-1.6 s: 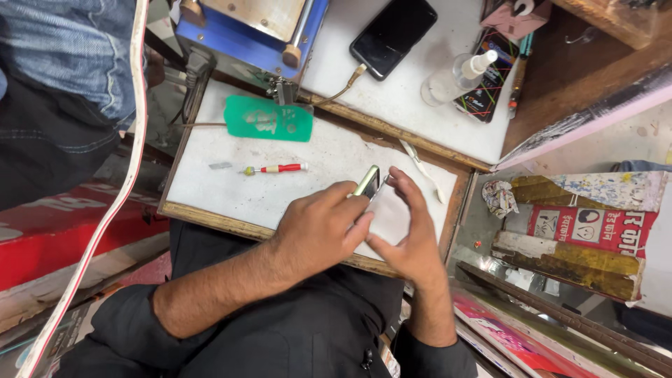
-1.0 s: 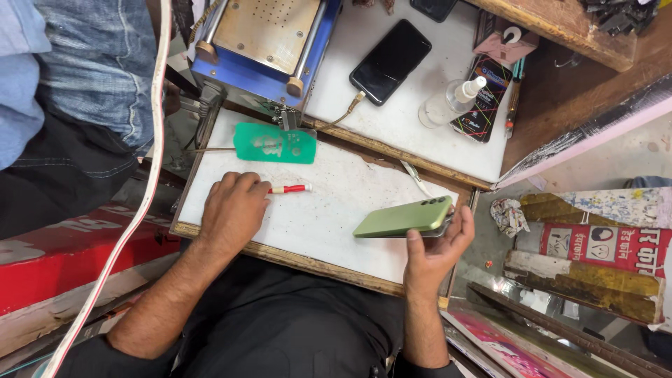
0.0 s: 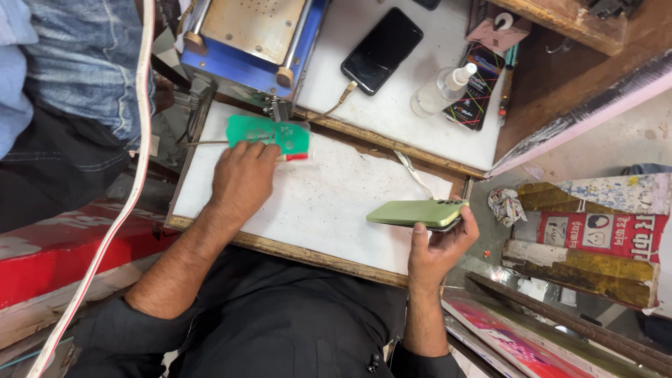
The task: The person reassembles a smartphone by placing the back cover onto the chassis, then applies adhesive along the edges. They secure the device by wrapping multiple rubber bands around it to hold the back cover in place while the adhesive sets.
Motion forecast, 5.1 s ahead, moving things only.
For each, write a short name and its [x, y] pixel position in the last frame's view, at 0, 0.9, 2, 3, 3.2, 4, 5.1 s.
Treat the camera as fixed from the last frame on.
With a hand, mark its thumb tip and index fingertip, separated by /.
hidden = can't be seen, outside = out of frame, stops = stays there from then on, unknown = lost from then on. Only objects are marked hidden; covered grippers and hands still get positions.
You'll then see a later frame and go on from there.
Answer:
light green smartphone: [416, 214] [417, 213] [410, 214] [404, 213] [400, 213] [393, 220] [389, 202]
small red and white screwdriver: [290, 158] hidden [403, 97] stops
clear spray bottle: [441, 91] [437, 92] [279, 164] [373, 106] [434, 38] [439, 41] [439, 41]
left hand: [273, 162]/[275, 150] [441, 112]/[457, 51] [252, 124]/[250, 117] [376, 121]/[373, 88] [446, 42]/[442, 13] [518, 32]/[514, 23] [281, 183]/[280, 172]
right hand: [417, 223]/[466, 209] [428, 223]/[469, 209] [412, 227]/[459, 215] [399, 224]/[448, 210] [389, 224]/[441, 211] [383, 232]/[434, 221] [376, 214]/[420, 191]

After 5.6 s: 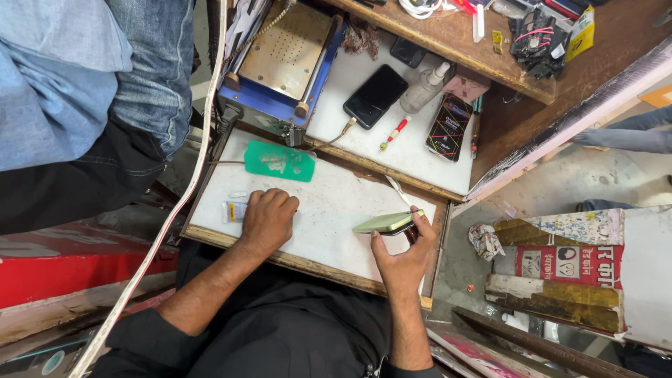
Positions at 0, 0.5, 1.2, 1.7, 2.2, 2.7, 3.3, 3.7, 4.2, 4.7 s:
light green smartphone: [385, 224] [385, 224] [381, 220] [381, 221] [382, 220] [384, 220] [385, 221] [386, 225] [392, 232] [389, 248]
silver adhesive tube: [240, 211] [236, 207] [240, 203] [242, 204] [244, 206] [246, 207] [246, 208] [241, 207] [289, 217] [332, 275]
small black tube cap: [289, 208] [291, 214] [294, 217] [297, 218] [300, 215] [307, 215] [308, 214] [319, 210] stops
left hand: [295, 212]/[295, 206] [288, 217]/[292, 208] [292, 218]/[297, 213] [293, 225]/[296, 216] [296, 223]/[298, 214] [305, 224]/[306, 214] [302, 224]/[306, 209] [290, 230]/[296, 197] [288, 230]/[286, 201] [323, 292]/[328, 264]
right hand: [374, 233]/[414, 215] [375, 234]/[416, 217] [369, 227]/[406, 204] [370, 229]/[409, 205] [372, 228]/[412, 202] [375, 230]/[413, 202] [374, 231]/[412, 206] [376, 236]/[416, 214] [385, 248]/[427, 227] [377, 269]/[420, 258]

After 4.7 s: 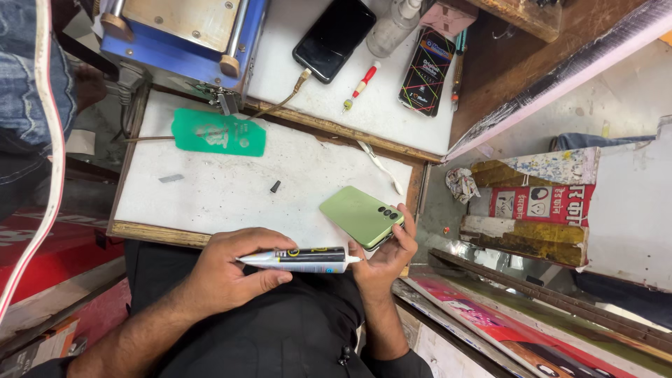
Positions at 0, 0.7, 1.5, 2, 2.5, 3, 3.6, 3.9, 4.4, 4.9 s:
light green smartphone: [361, 216] [353, 209] [354, 210] [360, 210] [364, 210] [366, 210] [371, 209] [378, 205] [383, 202] [387, 199]
silver adhesive tube: [297, 259] [313, 248] [318, 249] [314, 247] [313, 242] [314, 235] [317, 227] [321, 220] [319, 214] [310, 212]
left hand: [288, 279]/[291, 247] [314, 268]/[302, 236] [315, 271]/[305, 241] [309, 257]/[302, 235] [308, 250]/[303, 235] [307, 242]/[306, 233] [309, 232]/[309, 227] [313, 223]/[314, 218] [310, 218]/[310, 216] [305, 217]/[302, 216]
right hand: [350, 238]/[395, 225] [336, 225]/[378, 209] [343, 236]/[381, 212] [369, 236]/[390, 212] [373, 231]/[396, 213] [383, 235]/[401, 211] [371, 229]/[409, 209] [386, 221]/[422, 202] [400, 215]/[432, 196] [404, 210]/[434, 191]

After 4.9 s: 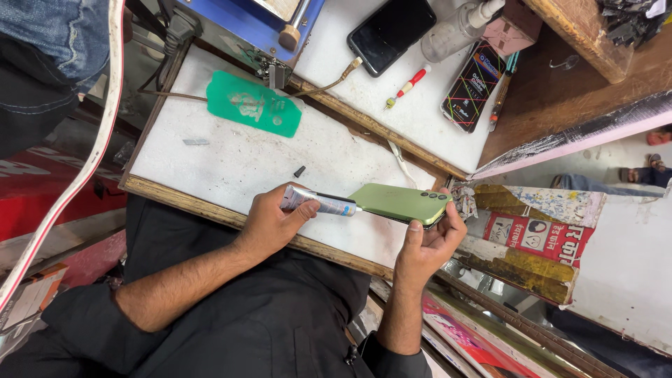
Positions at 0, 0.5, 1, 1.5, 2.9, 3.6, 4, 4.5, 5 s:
light green smartphone: [400, 204] [401, 201] [398, 201] [400, 202] [379, 209] [369, 198] [357, 202] stops
silver adhesive tube: [320, 202] [312, 206] [324, 211] [318, 208] [353, 197] [354, 179] [297, 178] [303, 207] [307, 208]
left hand: [315, 206]/[311, 203] [308, 213]/[303, 200] [321, 221]/[316, 202] [315, 217]/[310, 201] [322, 189]/[338, 180] [322, 168]/[338, 173] [276, 186]/[281, 166] [298, 227]/[288, 195] [304, 229]/[292, 201]
right hand: [416, 218]/[449, 205] [407, 216]/[453, 200] [400, 215]/[448, 198] [400, 219]/[448, 200] [386, 245]/[409, 213] [393, 216]/[409, 186] [335, 202]/[378, 196] stops

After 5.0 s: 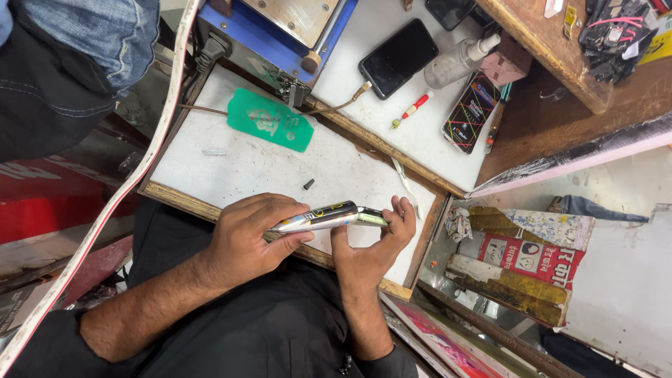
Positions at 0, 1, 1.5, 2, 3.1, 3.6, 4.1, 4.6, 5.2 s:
light green smartphone: [365, 217] [405, 231] [411, 235] [400, 231] [384, 224] [383, 223] [399, 230] stops
silver adhesive tube: [316, 218] [357, 227] [369, 231] [373, 232] [376, 232] [377, 231] [368, 226] [353, 225] [337, 226]
left hand: [312, 238]/[303, 211] [349, 244]/[345, 217] [360, 248]/[355, 222] [361, 252]/[358, 224] [364, 251]/[361, 225] [366, 250]/[362, 224] [359, 244]/[354, 220] [343, 240]/[341, 220] [327, 244]/[322, 221]
right hand: [341, 219]/[386, 210] [421, 239]/[433, 234] [420, 238]/[432, 235] [422, 239]/[430, 232] [422, 238]/[429, 228] [421, 237]/[428, 227] [427, 241]/[435, 226] stops

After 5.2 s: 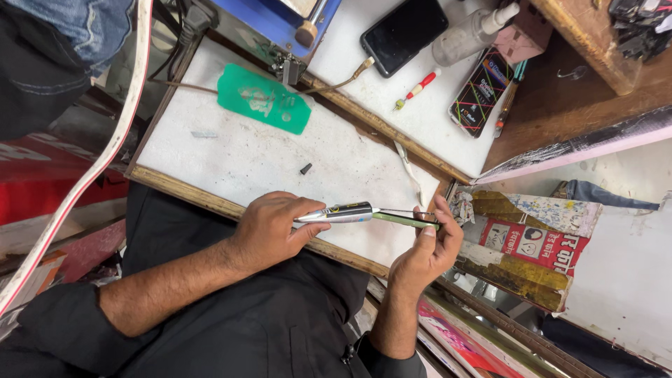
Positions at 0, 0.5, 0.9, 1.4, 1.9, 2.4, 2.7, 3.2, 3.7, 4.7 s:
light green smartphone: [397, 216] [395, 217] [394, 219] [391, 220] [385, 221] [368, 225] [365, 230] [350, 235] [334, 233] [357, 237]
silver adhesive tube: [335, 213] [323, 214] [314, 216] [304, 217] [261, 148] [252, 145] stops
left hand: [325, 230]/[320, 207] [313, 229]/[307, 208] [303, 231]/[299, 214] [295, 233]/[290, 214] [257, 166]/[250, 149] [343, 253]/[385, 194] [344, 254]/[393, 194] [331, 259]/[363, 201] [314, 259]/[343, 202] [345, 265]/[361, 205]
right hand: [432, 225]/[439, 214] [436, 227]/[442, 214] [437, 228]/[444, 216] [436, 231]/[442, 217] [427, 234]/[432, 218] [370, 249]/[368, 234] [361, 256]/[404, 222] [437, 251]/[441, 240] [480, 269]/[454, 252] [431, 264]/[408, 266]

